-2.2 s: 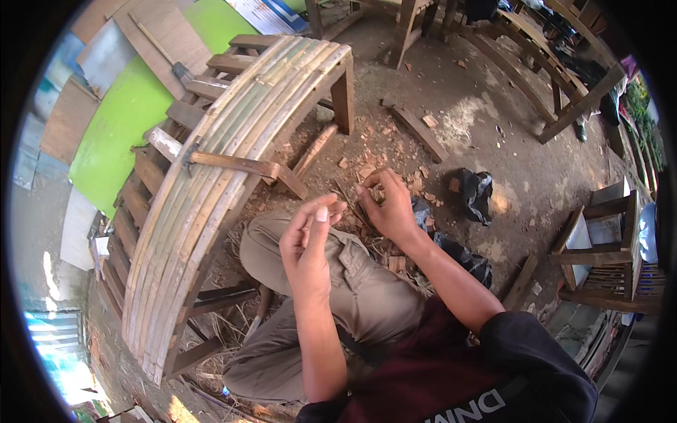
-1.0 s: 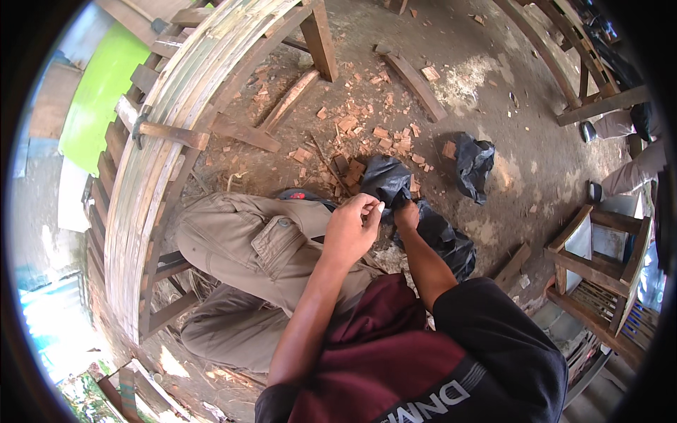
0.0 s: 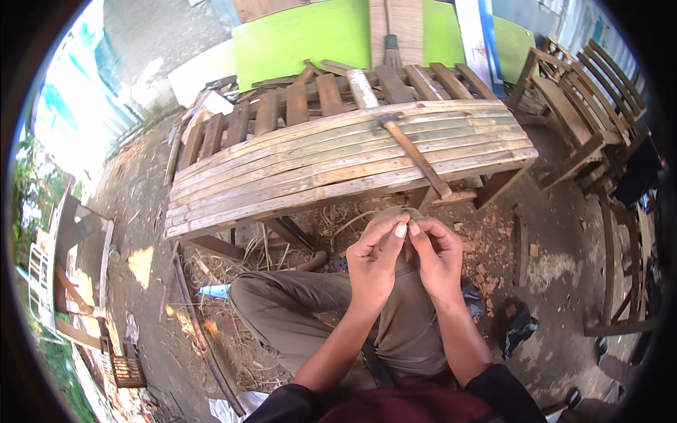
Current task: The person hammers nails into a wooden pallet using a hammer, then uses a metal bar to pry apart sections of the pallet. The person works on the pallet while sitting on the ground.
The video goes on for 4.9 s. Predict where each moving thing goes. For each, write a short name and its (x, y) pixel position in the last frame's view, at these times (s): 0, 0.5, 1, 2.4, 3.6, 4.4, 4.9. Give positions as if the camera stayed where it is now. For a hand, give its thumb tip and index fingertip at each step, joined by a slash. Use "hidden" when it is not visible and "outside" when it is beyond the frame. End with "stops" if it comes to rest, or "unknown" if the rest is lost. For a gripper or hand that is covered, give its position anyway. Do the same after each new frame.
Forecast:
claw hammer with wooden handle: (410, 151) (404, 138) (344, 116) (309, 119) (304, 118) (302, 111) (305, 120)
small metal nail: (408, 222) (287, 155) (295, 123) (300, 126) stops
left hand: (401, 230)/(403, 215) (287, 159)/(286, 156) (295, 122)/(293, 122) (300, 126)/(295, 125) stops
right hand: (411, 230)/(405, 230) (411, 154)/(422, 146) (339, 117)/(346, 128) (311, 128)/(316, 123) (311, 130)/(316, 121) (308, 126)/(314, 119) (311, 131)/(318, 125)

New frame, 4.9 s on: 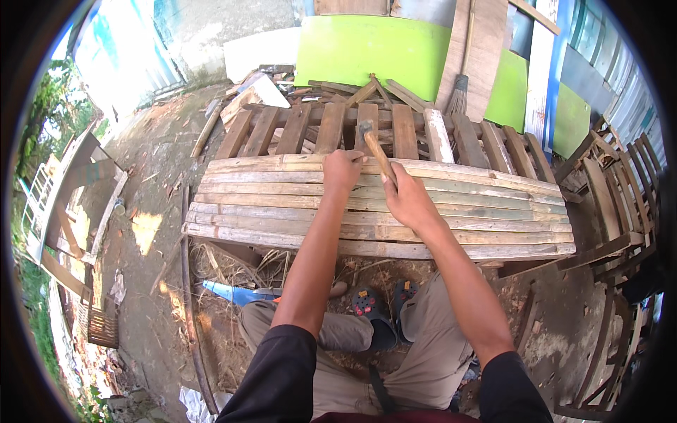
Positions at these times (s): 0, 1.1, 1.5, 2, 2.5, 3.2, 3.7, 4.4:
claw hammer with wooden handle: (380, 155) (389, 144) (402, 146) (394, 155) (382, 154) (415, 115) (400, 137) (398, 94)
left hand: (366, 158)/(363, 154) (364, 158)/(361, 153) (364, 158)/(363, 154) (354, 156)/(359, 150) (333, 135)/(317, 128) (341, 140)/(324, 129) unknown
right hand: (386, 173)/(392, 165) (391, 167)/(395, 162) (395, 165)/(401, 159) (400, 173)/(398, 172) (395, 184)/(394, 194) (413, 151)/(401, 174) (405, 166)/(401, 185) (406, 142)/(391, 169)

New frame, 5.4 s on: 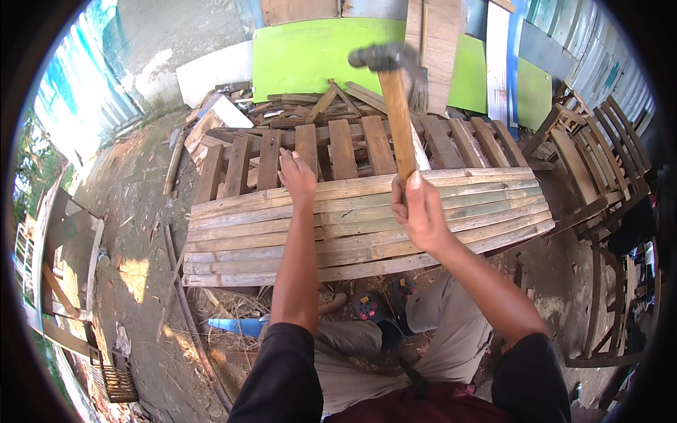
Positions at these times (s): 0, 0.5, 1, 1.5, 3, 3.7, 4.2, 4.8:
claw hammer with wooden handle: (399, 118) (363, 191) (414, 171) (504, 324) (485, 360) stops
black plastic bag of nails: hidden hidden hidden (510, 361) (470, 342) (466, 342) stops
left hand: (295, 154)/(281, 150) (276, 173)/(278, 167) (296, 199)/(306, 186) (513, 336)/(508, 333) (452, 347)/(461, 338) (454, 351)/(460, 338) stops
right hand: (408, 180)/(396, 207) (370, 204)/(381, 229) (429, 205)/(418, 235) (493, 339)/(490, 345) (451, 356)/(456, 353) (448, 356)/(451, 353) stops

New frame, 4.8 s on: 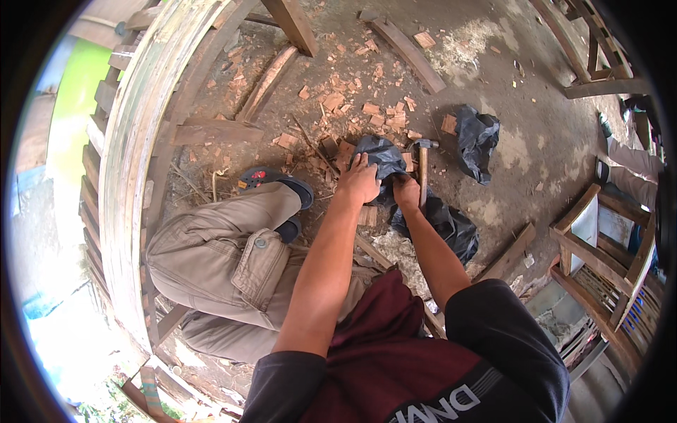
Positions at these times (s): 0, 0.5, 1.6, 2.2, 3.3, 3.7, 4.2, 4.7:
wide split bamboo pole: (237, 361) (237, 361) (237, 361) (237, 361) (237, 361) (239, 350) (242, 365) (255, 405)
black plastic bag of nails: (382, 159) (381, 158) (280, 313) hidden hidden hidden hidden hidden
left hand: (377, 182)/(373, 165) (378, 176)/(369, 165) (163, 287)/(161, 265) (224, 331)/(224, 324) (276, 366)/(279, 360) (330, 376)/(331, 366) (315, 368)/(315, 367) (352, 422)/outside
right hand: (395, 179)/(398, 179) (400, 177)/(404, 173) (209, 130)/(210, 113) (174, 334)/(167, 317) (199, 333)/(192, 322) (214, 316)/(206, 303) (205, 310)/(197, 298) (206, 330)/(197, 319)

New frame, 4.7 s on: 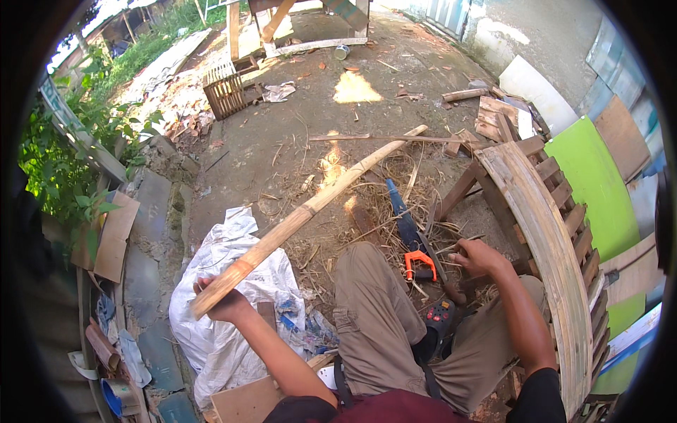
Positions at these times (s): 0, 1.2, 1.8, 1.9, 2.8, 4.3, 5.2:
wide split bamboo pole: (315, 204) (341, 184) (354, 177) stops
thin bamboo slat: (386, 137) (386, 137) (386, 137) (416, 130) (437, 64) (590, 260) (599, 271)
left hand: (203, 293)/(202, 281) (379, 164)/(373, 159) (394, 144)/(386, 137) (390, 144)/(382, 138) (406, 77)/(392, 85) (570, 257)/(571, 245) (568, 249)/(569, 240)
right hand: (451, 258)/(460, 251) (473, 174)/(490, 152) (477, 188)/(492, 150) (474, 187)/(490, 150) (472, 163)/(493, 142) (582, 305)/(588, 302) (578, 301)/(584, 298)

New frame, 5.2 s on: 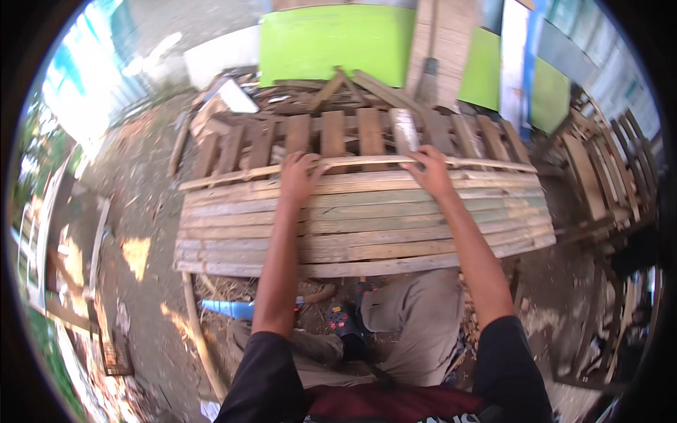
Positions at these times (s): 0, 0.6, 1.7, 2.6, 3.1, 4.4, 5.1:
thin bamboo slat: (362, 161) (388, 157) (333, 174) (74, 382) (95, 386) outside outside
left hand: (329, 166)/(320, 157) (324, 163)/(318, 154) (231, 193)/(212, 187) unknown
right hand: (407, 167)/(410, 155) (402, 163)/(411, 151) (458, 121)/(431, 124) (93, 335)/(83, 309) (300, 299)/(310, 288) (317, 292)/(313, 281) (313, 290)/(309, 277)

